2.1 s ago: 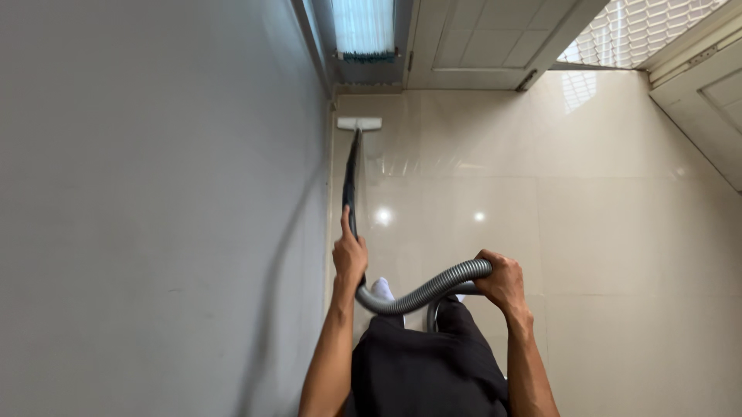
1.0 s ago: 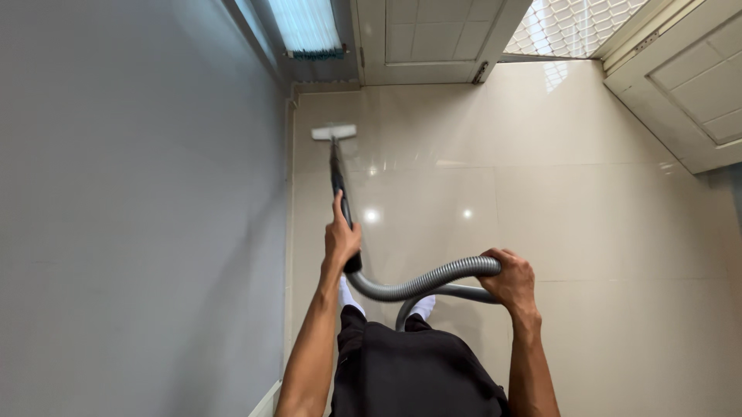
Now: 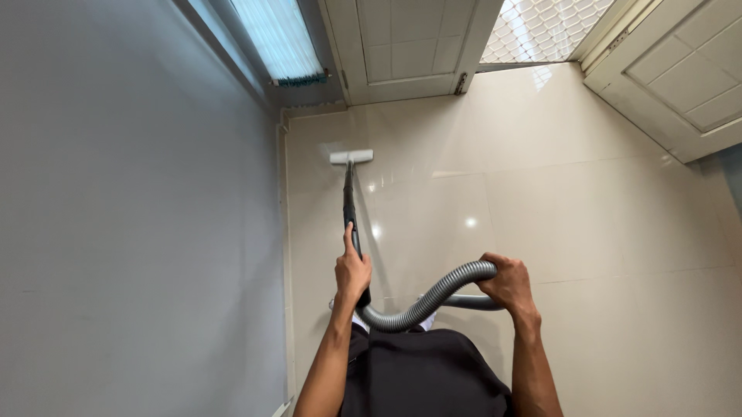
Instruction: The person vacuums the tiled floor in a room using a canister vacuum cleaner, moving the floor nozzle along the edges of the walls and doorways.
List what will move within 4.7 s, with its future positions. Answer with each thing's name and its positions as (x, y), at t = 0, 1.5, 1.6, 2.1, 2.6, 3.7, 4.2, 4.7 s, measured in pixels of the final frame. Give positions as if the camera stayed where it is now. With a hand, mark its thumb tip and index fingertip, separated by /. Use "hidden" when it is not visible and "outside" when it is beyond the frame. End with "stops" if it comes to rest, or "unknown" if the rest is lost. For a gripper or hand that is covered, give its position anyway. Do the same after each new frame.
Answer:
vacuum cleaner wand with grey hose and white nozzle: (350, 218) (356, 196) (356, 192) (357, 204) (357, 209) (363, 221) (364, 198) (370, 179)
left hand: (363, 253)/(344, 221) (363, 231)/(351, 199) (363, 224)/(349, 193) (366, 239)/(353, 208) (364, 247)/(351, 214) (370, 258)/(355, 225) (373, 231)/(358, 201) (378, 211)/(365, 181)

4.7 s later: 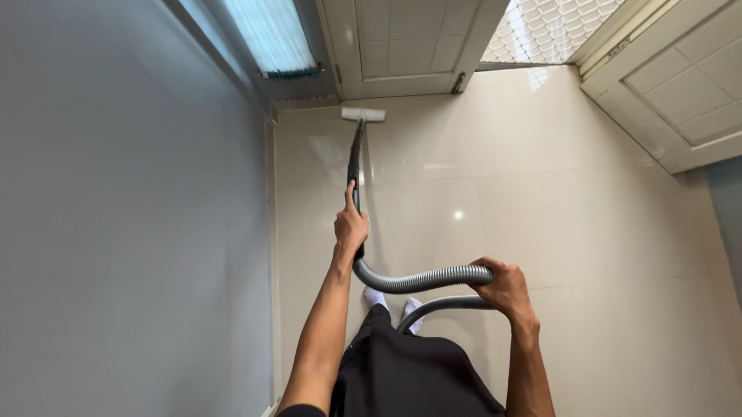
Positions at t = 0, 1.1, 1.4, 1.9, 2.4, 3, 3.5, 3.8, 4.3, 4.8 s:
vacuum cleaner wand with grey hose and white nozzle: (354, 180) (329, 199) (332, 173) (342, 187) (346, 197) (361, 202) (379, 169) (379, 220) (383, 160) (391, 203)
left hand: (362, 212)/(349, 180) (341, 233)/(319, 204) (345, 201)/(324, 176) (353, 221)/(335, 191) (356, 236)/(339, 203) (372, 238)/(353, 203) (389, 200)/(374, 168) (388, 258)/(372, 224) (390, 188)/(373, 159) (400, 239)/(384, 208)
right hand: (470, 277)/(471, 267) (470, 265)/(465, 255) (461, 257)/(461, 247) (475, 272)/(471, 262) (487, 286)/(482, 275) (501, 281)/(495, 271) (502, 279)/(503, 269) (511, 284)/(504, 272) (510, 267)/(510, 256) (515, 263)/(511, 254)

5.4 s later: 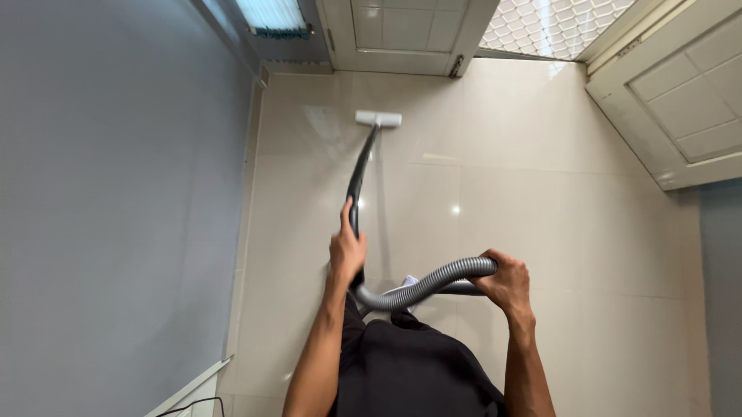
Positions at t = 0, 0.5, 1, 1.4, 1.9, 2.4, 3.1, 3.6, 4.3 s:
vacuum cleaner wand with grey hose and white nozzle: (354, 197) (351, 179) (339, 242) (341, 189) (344, 199) (344, 184) (345, 167) (394, 161) (406, 139)
left hand: (358, 235)/(345, 200) (356, 210)/(341, 179) (350, 280)/(329, 248) (350, 222)/(331, 192) (351, 237)/(335, 203) (352, 220)/(336, 186) (354, 195)/(333, 166) (397, 193)/(381, 161) (409, 173)/(394, 139)
right hand: (467, 273)/(478, 264) (468, 274)/(474, 262) (455, 282)/(459, 269) (464, 275)/(473, 263) (458, 281)/(464, 269) (466, 283)/(468, 271) (476, 265)/(481, 251) (520, 253)/(513, 241) (525, 256)/(525, 246)

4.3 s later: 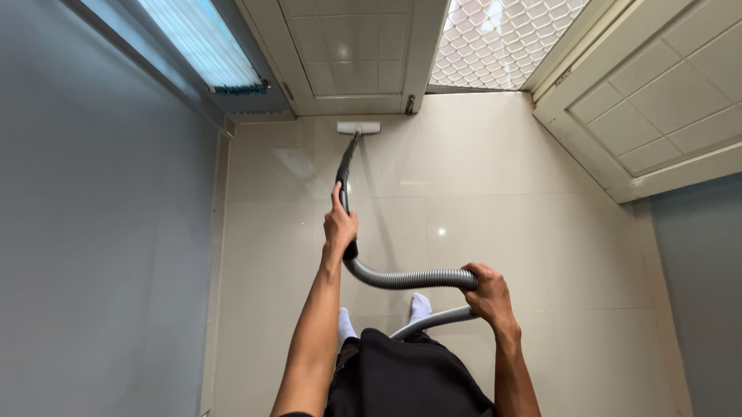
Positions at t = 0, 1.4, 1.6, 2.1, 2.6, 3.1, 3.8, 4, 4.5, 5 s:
vacuum cleaner wand with grey hose and white nozzle: (342, 182) (366, 178) (367, 185) (369, 170) (378, 205) (381, 193) (395, 202) (390, 181) (383, 200) (394, 195)
left hand: (352, 212)/(335, 182) (375, 209)/(358, 178) (376, 218)/(358, 186) (378, 203)/(363, 171) (385, 243)/(371, 207) (390, 230)/(376, 194) (403, 241)/(392, 203) (394, 215)/(383, 180) (388, 239)/(375, 204) (397, 232)/(389, 196)
right hand: (463, 284)/(462, 274) (482, 288)/(482, 278) (489, 292)/(486, 280) (485, 294)/(486, 285) (505, 301)/(491, 287) (504, 300)/(493, 289) (505, 299)/(493, 285) (496, 294)/(488, 280) stops

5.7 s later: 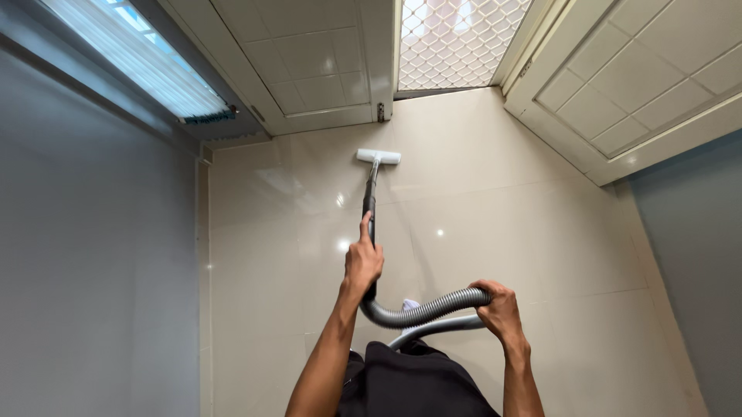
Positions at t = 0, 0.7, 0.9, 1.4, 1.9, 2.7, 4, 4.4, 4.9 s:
vacuum cleaner wand with grey hose and white nozzle: (369, 210) (358, 221) (362, 208) (367, 227) (365, 192) (350, 231) (278, 258) (296, 285) (305, 336)
left hand: (375, 245)/(362, 212) (370, 254)/(351, 223) (373, 242)/(355, 212) (379, 262)/(362, 229) (375, 221)/(359, 190) (363, 264)/(344, 232) (294, 284)/(276, 253) (307, 315)/(293, 281) (325, 370)/(300, 339)
right hand: (482, 300)/(470, 287) (485, 294)/(472, 282) (485, 292)/(475, 281) (492, 301)/(476, 289) (483, 296)/(474, 287) (476, 306)/(460, 291) (394, 370)/(388, 356) (409, 375)/(396, 363) (434, 391)/(420, 380)

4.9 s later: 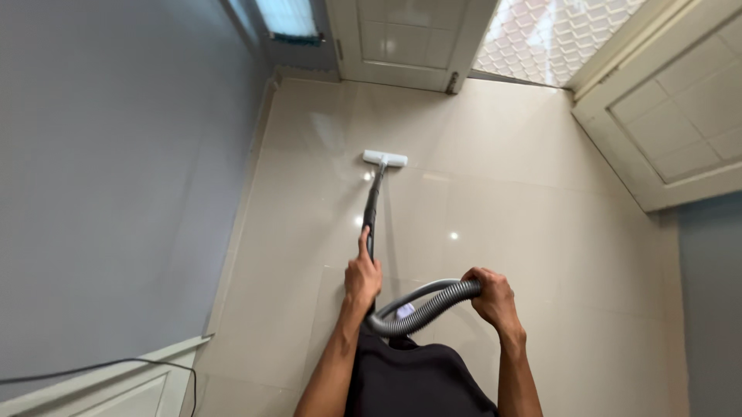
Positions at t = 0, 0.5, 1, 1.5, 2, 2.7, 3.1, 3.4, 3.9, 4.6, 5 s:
vacuum cleaner wand with grey hose and white nozzle: (369, 224) (364, 209) (349, 215) (350, 235) (348, 233) (346, 224) (330, 185) (322, 196) (322, 183) (322, 183) (343, 177)
left hand: (375, 260)/(361, 227) (372, 237)/(358, 208) (358, 243)/(343, 214) (358, 268)/(343, 236) (354, 269)/(339, 234) (348, 262)/(336, 225) (328, 216)/(321, 186) (318, 228)/(315, 196) (319, 215)/(317, 183) (315, 218)/(315, 184) (340, 208)/(339, 177)
right hand: (474, 295)/(464, 283) (477, 300)/(472, 289) (462, 294)/(450, 284) (459, 300)/(440, 289) (464, 308)/(452, 298) (448, 308)/(441, 297) (413, 299)/(410, 286) (396, 295)/(397, 283) (389, 304)/(392, 290) (391, 308)/(396, 295) (398, 304)/(400, 290)

